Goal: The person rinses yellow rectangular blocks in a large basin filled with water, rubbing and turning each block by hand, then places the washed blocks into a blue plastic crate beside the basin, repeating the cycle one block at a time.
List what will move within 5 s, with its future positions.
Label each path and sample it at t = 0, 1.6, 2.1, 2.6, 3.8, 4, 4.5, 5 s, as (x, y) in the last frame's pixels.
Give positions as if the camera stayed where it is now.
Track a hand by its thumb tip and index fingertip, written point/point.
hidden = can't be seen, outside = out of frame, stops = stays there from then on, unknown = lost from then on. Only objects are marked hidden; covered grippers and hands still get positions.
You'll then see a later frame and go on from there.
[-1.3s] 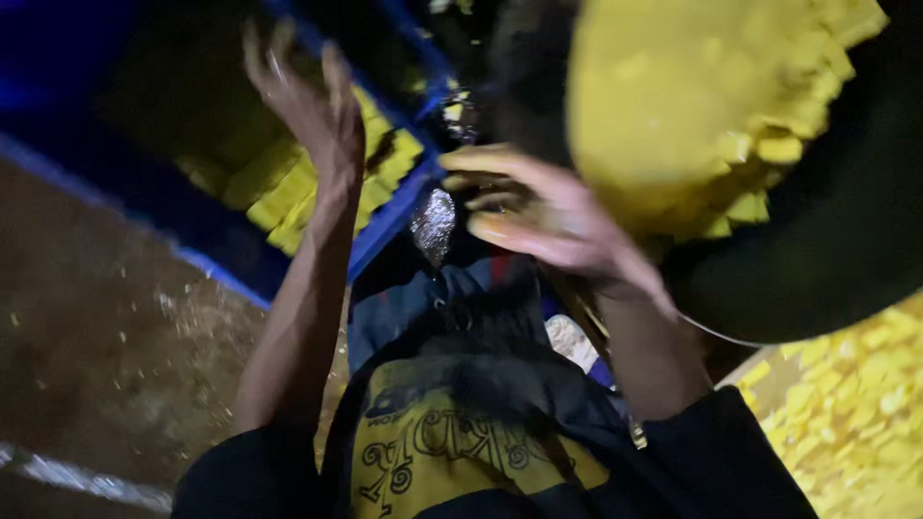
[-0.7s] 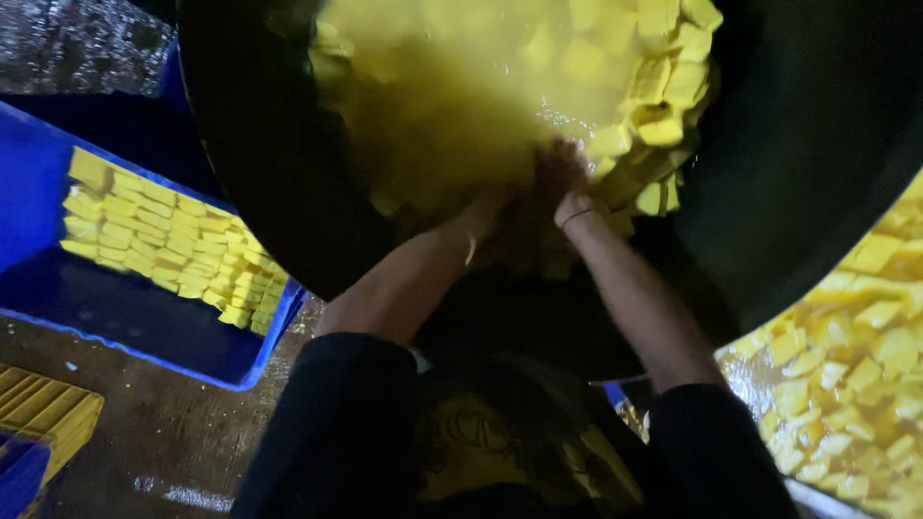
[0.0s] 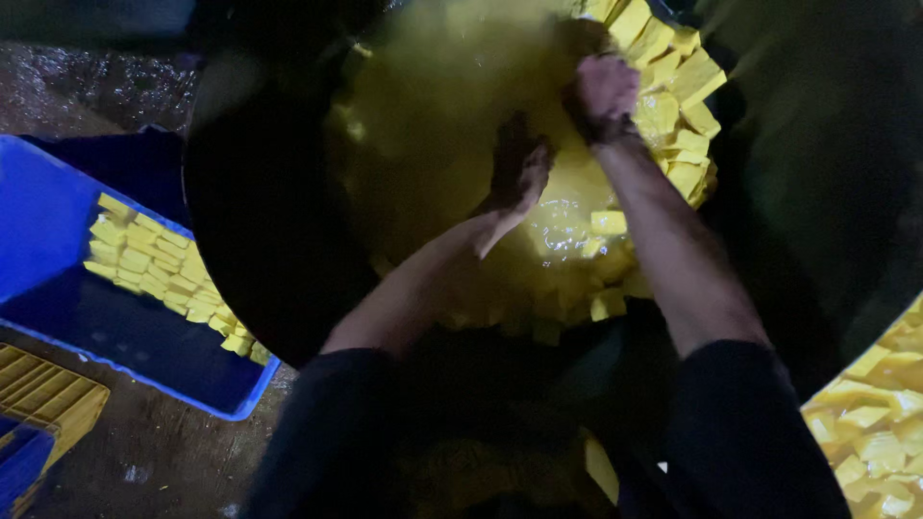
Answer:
stack of yellow blocks: hidden hidden hidden (213, 205) (241, 303) (239, 294) hidden hidden
right hand: (555, 79)/(567, 79) (589, 216)/(578, 191) (471, 185)/(463, 148) (318, 297)/(290, 254) (180, 342)/(192, 298) (183, 311)/(202, 276) (446, 348)/(461, 293) (585, 245)/(593, 229)

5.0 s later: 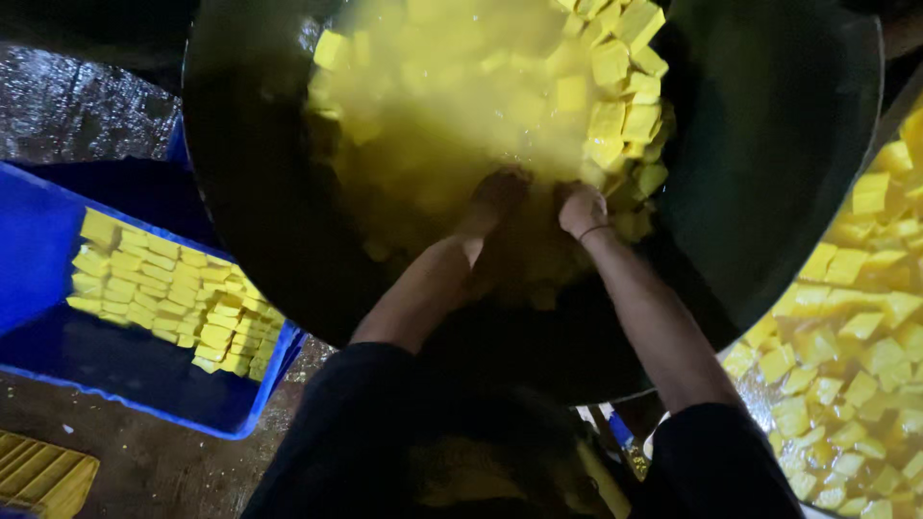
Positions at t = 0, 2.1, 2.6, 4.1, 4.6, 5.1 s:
stack of yellow blocks: hidden hidden (140, 147) (243, 258) hidden hidden
right hand: (558, 208)/(563, 193) (414, 46)/(428, 47) (410, 67)/(398, 59) (205, 284)/(200, 245) (314, 284)/(316, 236) (492, 224)/(495, 209)

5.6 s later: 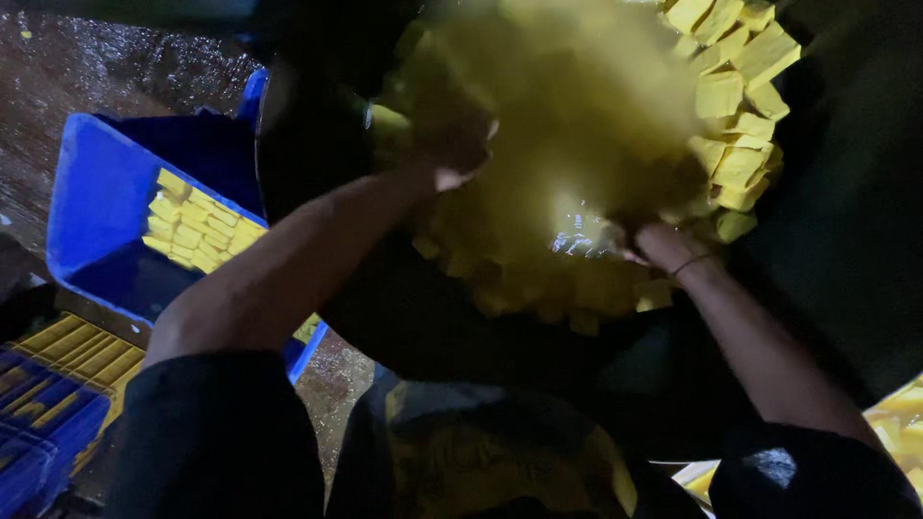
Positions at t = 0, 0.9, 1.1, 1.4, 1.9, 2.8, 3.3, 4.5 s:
stack of yellow blocks: hidden (485, 114) (499, 102) (540, 104) (526, 90) (356, 45) (273, 203) (268, 262)
left hand: (486, 159)/(491, 130) (486, 118)/(486, 96) (491, 76)/(497, 62) (521, 57)/(537, 45) (506, 45)/(528, 26) (251, 58)/(296, 11) (244, 189)/(258, 155) (296, 267)/(258, 266)
right hand: (597, 228)/(606, 240) (560, 67)/(576, 45) (542, 61)/(544, 33) (574, 94)/(571, 87) (532, 25)/(515, 34) (464, 132)/(461, 113) (262, 271)/(246, 237) (178, 285)/(199, 246)

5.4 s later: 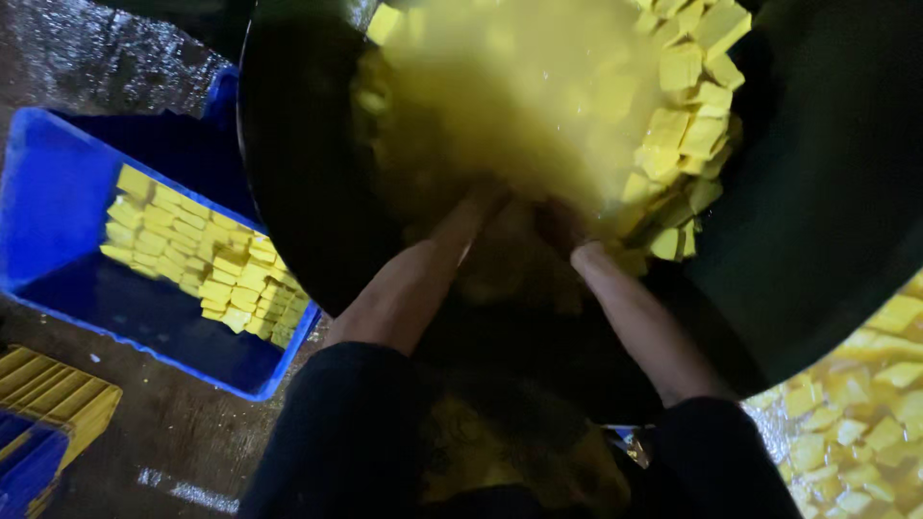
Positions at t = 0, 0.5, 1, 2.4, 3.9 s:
stack of yellow blocks: hidden hidden (493, 68) (422, 1) (233, 251)
left hand: (511, 192)/(521, 168) (499, 100)/(497, 74) (501, 56)/(505, 54) outside (238, 217)/(251, 188)
right hand: (533, 195)/(532, 175) outside (550, 14)/(535, 7) (436, 120)/(471, 119) (198, 286)/(112, 233)

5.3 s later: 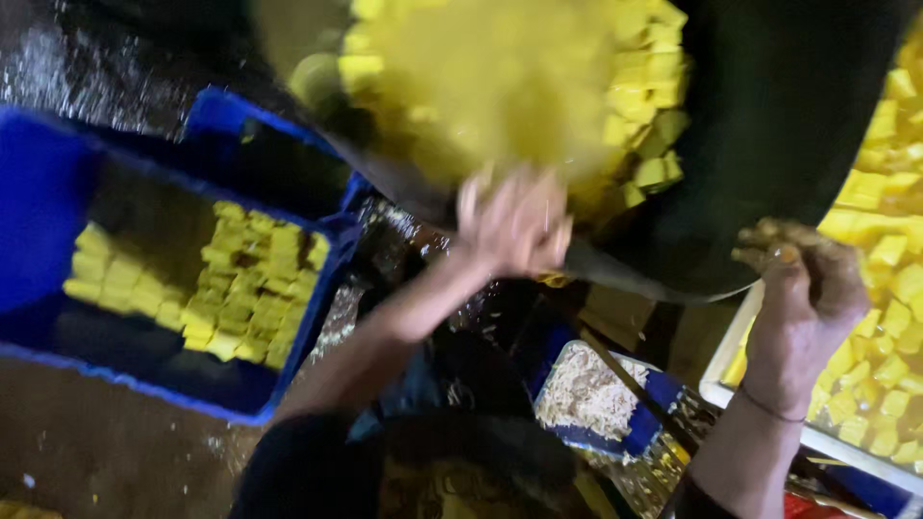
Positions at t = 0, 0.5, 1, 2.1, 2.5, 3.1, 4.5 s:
large dark metal basin: (562, 72) (493, 89) (520, 34) (579, 23) stops
left hand: (587, 201)/(576, 161) (485, 282)/(453, 293) (463, 250)/(436, 251) (526, 165)/(504, 164) (528, 160)/(507, 172) (496, 61)/(500, 92) unknown
right hand: (775, 235)/(774, 223) (533, 323)/(541, 316) (574, 298)/(621, 250) (561, 148)/(558, 136) (531, 136)/(535, 134) (528, 11)/(534, 5) (539, 71)/(530, 56)

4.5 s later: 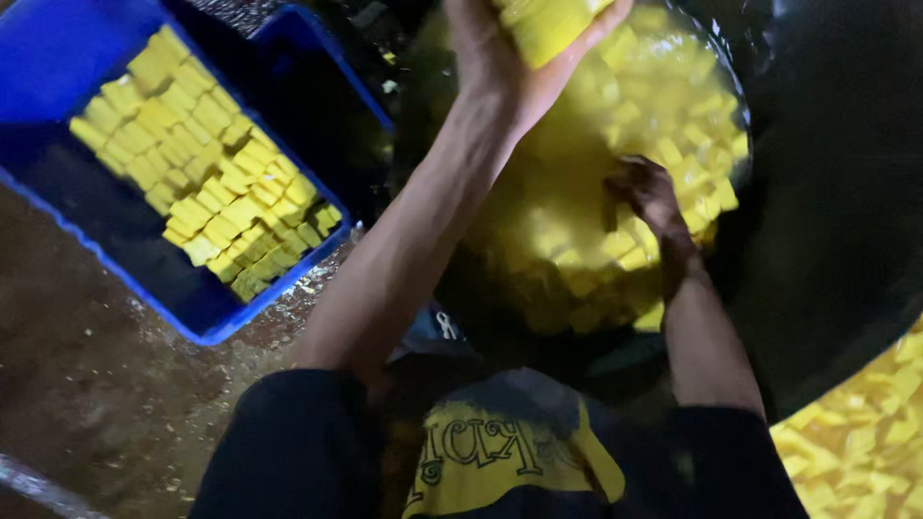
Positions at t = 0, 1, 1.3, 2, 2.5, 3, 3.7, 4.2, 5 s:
stack of yellow blocks: hidden (188, 154) (220, 210) hidden hidden hidden hidden hidden hidden
stack of yellow blocks: hidden hidden hidden hidden hidden hidden (599, 149) (532, 121) (353, 47)
right hand: (598, 178)/(598, 159) (132, 158)/(149, 156) (136, 209)/(167, 162) (538, 261)/(559, 215) (577, 271)/(580, 267) (603, 135)/(618, 127) (594, 161)/(607, 155) (554, 202)/(562, 187) (554, 137)/(548, 126)

